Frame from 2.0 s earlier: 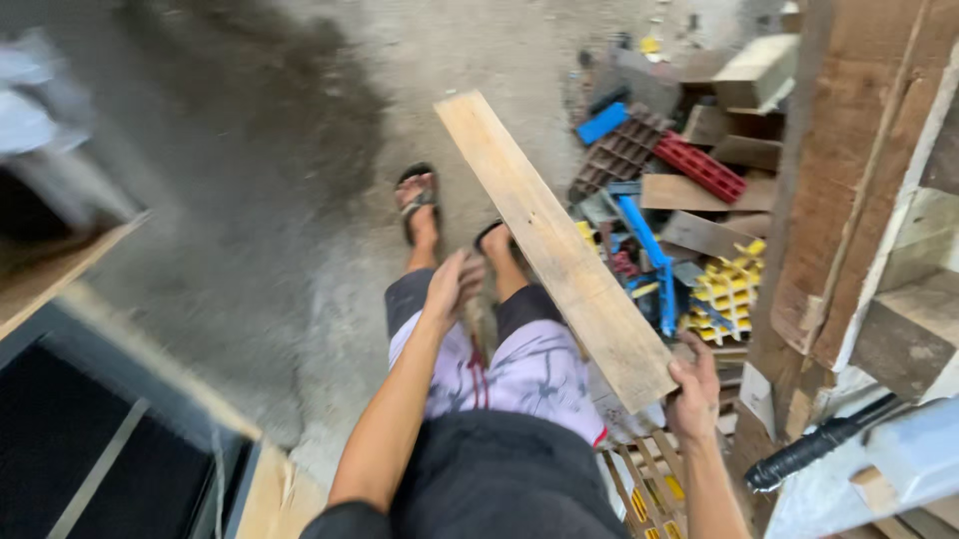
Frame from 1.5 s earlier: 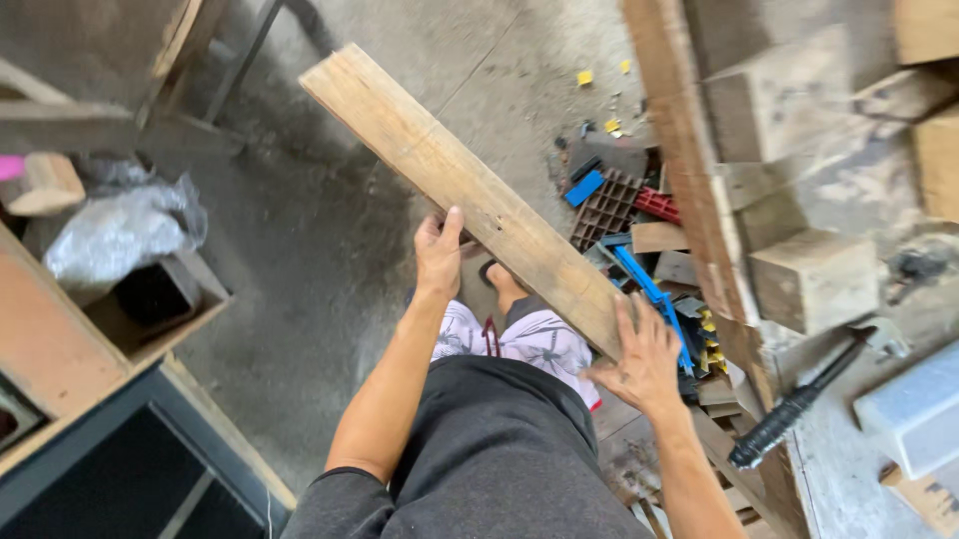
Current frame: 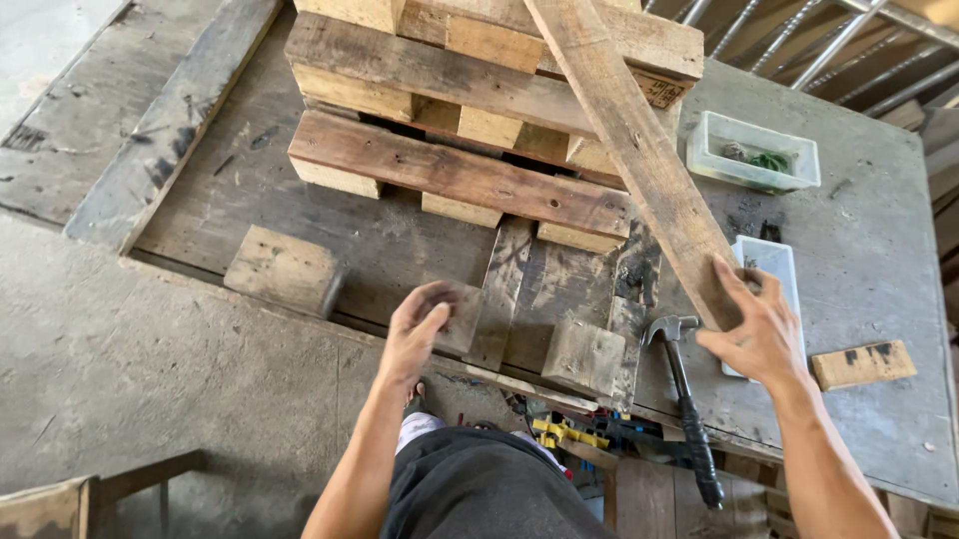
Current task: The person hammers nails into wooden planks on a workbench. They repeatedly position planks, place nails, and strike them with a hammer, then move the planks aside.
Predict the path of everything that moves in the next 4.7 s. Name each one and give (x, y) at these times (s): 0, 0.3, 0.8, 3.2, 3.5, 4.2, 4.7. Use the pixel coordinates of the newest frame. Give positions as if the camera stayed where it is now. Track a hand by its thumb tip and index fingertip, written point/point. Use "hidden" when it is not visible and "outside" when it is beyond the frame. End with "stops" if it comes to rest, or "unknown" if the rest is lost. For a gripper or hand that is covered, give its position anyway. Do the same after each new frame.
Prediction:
long pale wooden plank: (634, 135) (613, 200) (456, 328) (430, 311) stops
short wooden block: (584, 359) (584, 359) hidden hidden hidden (579, 385) (586, 391)
left hand: (445, 306)/(449, 285) (402, 251)/(415, 234) (390, 313)/(379, 302) (539, 391)/(575, 320) (532, 379)/(569, 318) stops
right hand: (700, 345)/(729, 260) (737, 425)/(660, 365) (677, 412)/(683, 396) unknown

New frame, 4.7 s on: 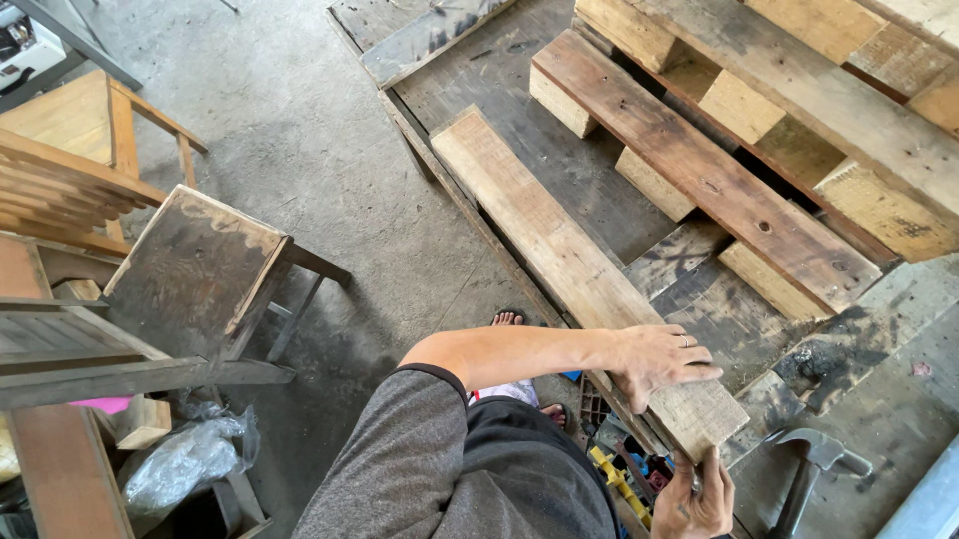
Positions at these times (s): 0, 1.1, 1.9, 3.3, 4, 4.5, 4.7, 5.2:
long pale wooden plank: (577, 269) (550, 259) (563, 276) (575, 277) (572, 270) (569, 267) (564, 261) (561, 273)
claw hammer with black grip: (800, 491) (800, 491) (800, 491) outside outside outside outside outside
short wooden block: (682, 454) hidden hidden (706, 443) (706, 443) (706, 443) (706, 443) hidden
left hand: (634, 407)/(719, 372) (588, 390)/(666, 348) (579, 383)/(661, 344) (581, 380)/(670, 344) (579, 368)/(667, 331) (574, 364)/(658, 328) (575, 365)/(656, 330) (600, 402)/(682, 358)
right hand: (682, 450)/(715, 446) (627, 449)/(661, 442) (637, 440)/(647, 449) outside/(622, 531) (600, 529)/(621, 520) (606, 537)/(627, 529) (597, 519)/(616, 514) outside

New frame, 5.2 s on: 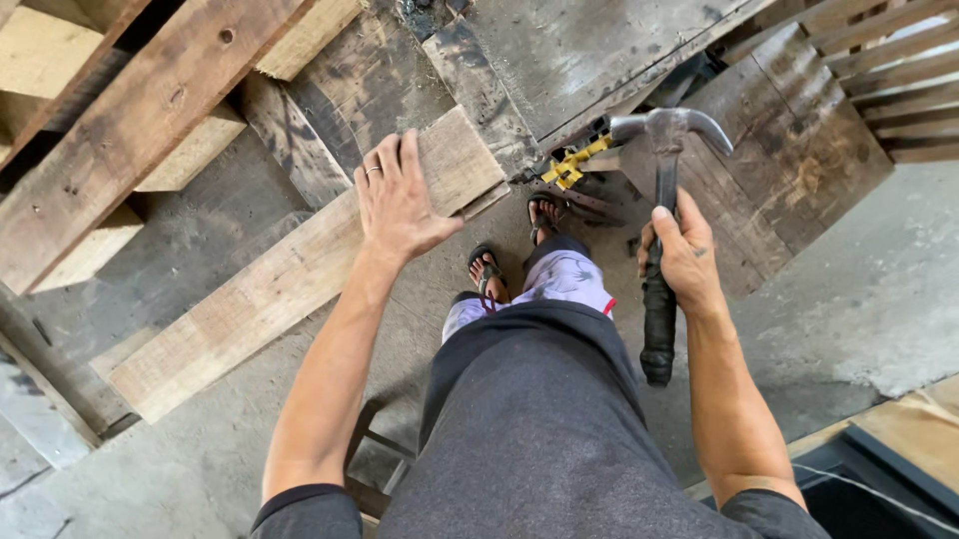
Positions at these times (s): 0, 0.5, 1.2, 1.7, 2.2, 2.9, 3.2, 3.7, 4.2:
long pale wooden plank: (300, 273) (295, 277) (282, 289) (283, 289) (287, 285) (307, 282) (305, 275) (305, 283) (299, 283)
claw hammer with black grip: (664, 232) (599, 50) stops
left hand: (455, 227)/(405, 136) (449, 234)/(404, 141) (448, 229)/(409, 131) (449, 232)/(401, 143) (452, 236)/(402, 147) (443, 263)/(393, 165) (437, 262)/(392, 168) (444, 263)/(391, 167) (447, 250)/(392, 157)
right hand: (655, 211)/(651, 187) (596, 68)/(597, 15) (519, 188)/(438, 119) (523, 188)/(450, 111) (516, 191)/(454, 102) (509, 219)/(465, 103) (510, 213)/(454, 115) (525, 205)/(477, 102) (518, 203)/(451, 100)

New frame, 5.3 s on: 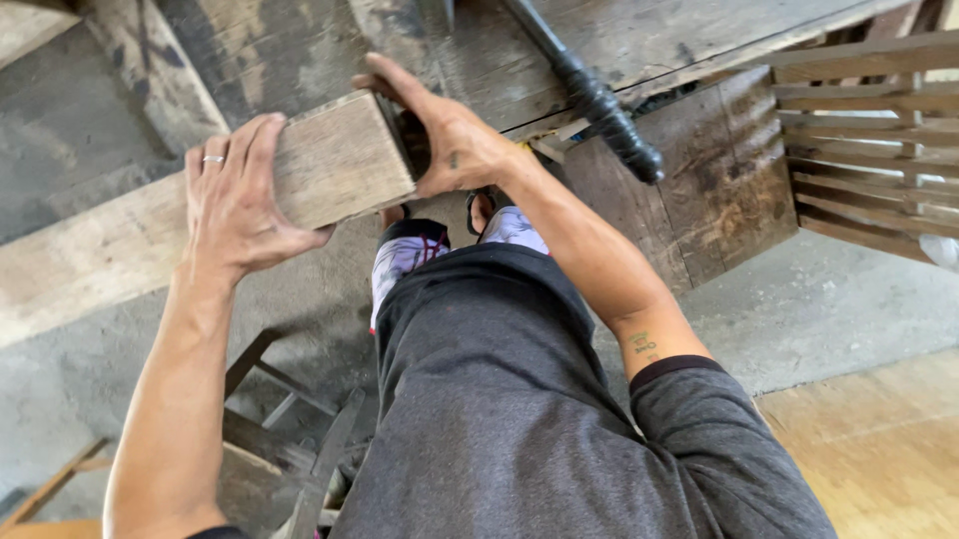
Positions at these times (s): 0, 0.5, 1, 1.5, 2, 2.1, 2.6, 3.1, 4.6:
claw hammer with black grip: (566, 63) (566, 63) (566, 63) (566, 63) (566, 63) (566, 63) (566, 63) (566, 63) (500, 239)
steel nail: hidden hidden hidden hidden hidden hidden outside (343, 134) (379, 158)
left hand: (321, 244)/(275, 117) (342, 231)/(293, 113) (347, 228)/(299, 111) (358, 210)/(286, 103) (321, 133)/(312, 113) (322, 130)/(313, 109) (328, 123)/(320, 100) (367, 137)/(363, 121) (403, 153)/(405, 146)
right hand: (411, 203)/(373, 52) (428, 194)/(391, 49) (432, 195)/(396, 51) (396, 189)/(373, 146) outside outside outside (363, 117)/(360, 98) (518, 248)/(515, 189)

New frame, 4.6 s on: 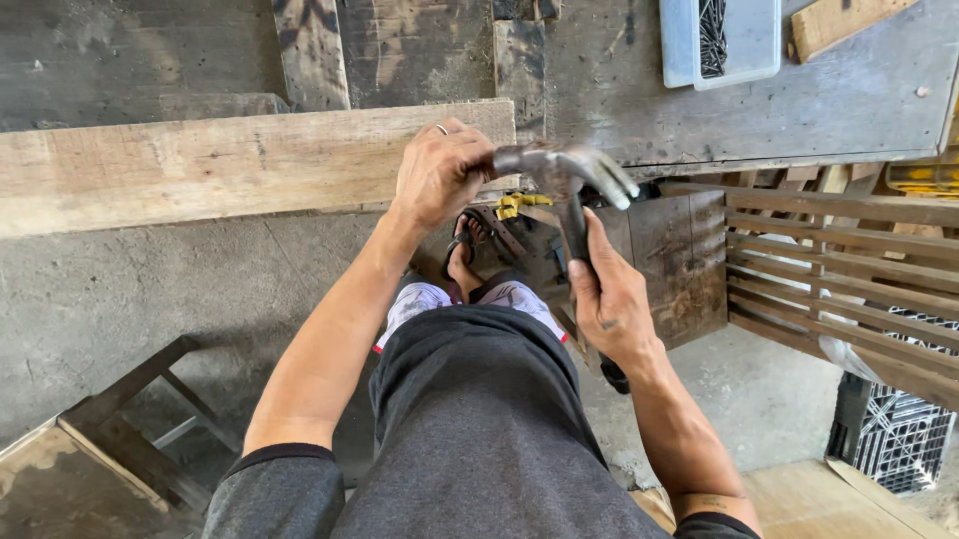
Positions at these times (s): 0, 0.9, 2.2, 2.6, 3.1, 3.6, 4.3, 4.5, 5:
claw hammer with black grip: (580, 255) (657, 273) (715, 321) (784, 397) (777, 385) (727, 303) (615, 103) (603, 107) (581, 89)
left hand: (489, 169)/(498, 162) (470, 208)/(446, 84) (480, 207)/(457, 87) (487, 206)/(458, 90) (490, 201)/(460, 84) (480, 204)/(455, 85) (466, 199)/(438, 77) (461, 196)/(430, 72) (344, 304)/(309, 295)
right hand: (587, 268)/(606, 215) (649, 297)/(666, 255) (651, 300)/(702, 266) (804, 379)/(896, 369) (768, 343)/(898, 318) (664, 289)/(664, 250) (604, 110)/(619, 65) (598, 92)/(604, 59) outside

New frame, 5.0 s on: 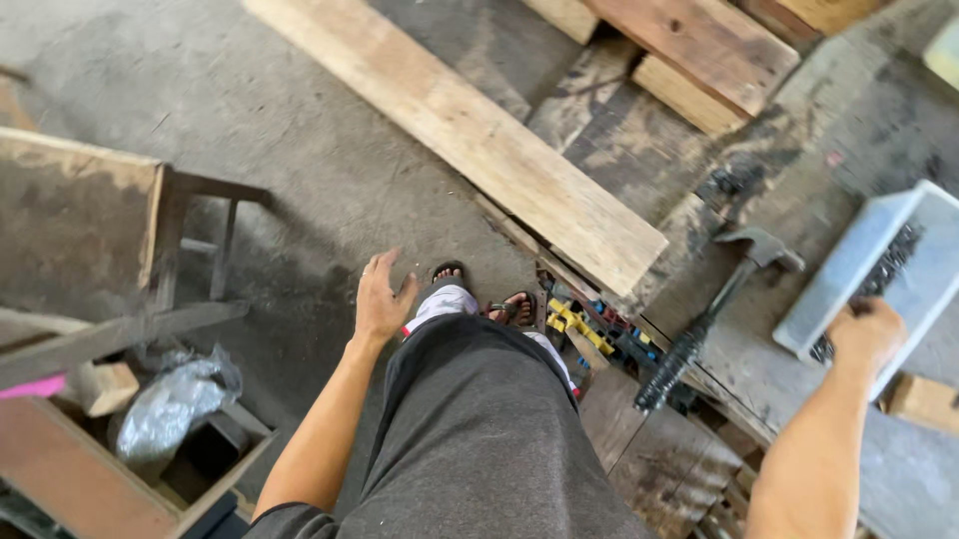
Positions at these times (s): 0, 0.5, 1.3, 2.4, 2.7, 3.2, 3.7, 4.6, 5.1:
long pale wooden plank: (457, 127) (457, 127) (441, 110) (423, 81) (429, 87) (425, 84) (441, 91) (403, 69) (405, 70)
left hand: (413, 276)/(399, 248) (339, 167)/(298, 110) (327, 93)/outside (376, 84)/(365, 28) (378, 90)/(372, 32) (378, 88)/(372, 28) (372, 84)/(366, 37) (359, 68)/(347, 28) (365, 61)/(351, 28)
right hand: (839, 301)/(848, 295) outside/(945, 362) (572, 192)/(569, 187) (428, 126)/(454, 35) (430, 129)/(459, 41) (430, 126)/(454, 40) (433, 127)/(459, 42) (427, 125)/(456, 44) (424, 123)/(451, 47)

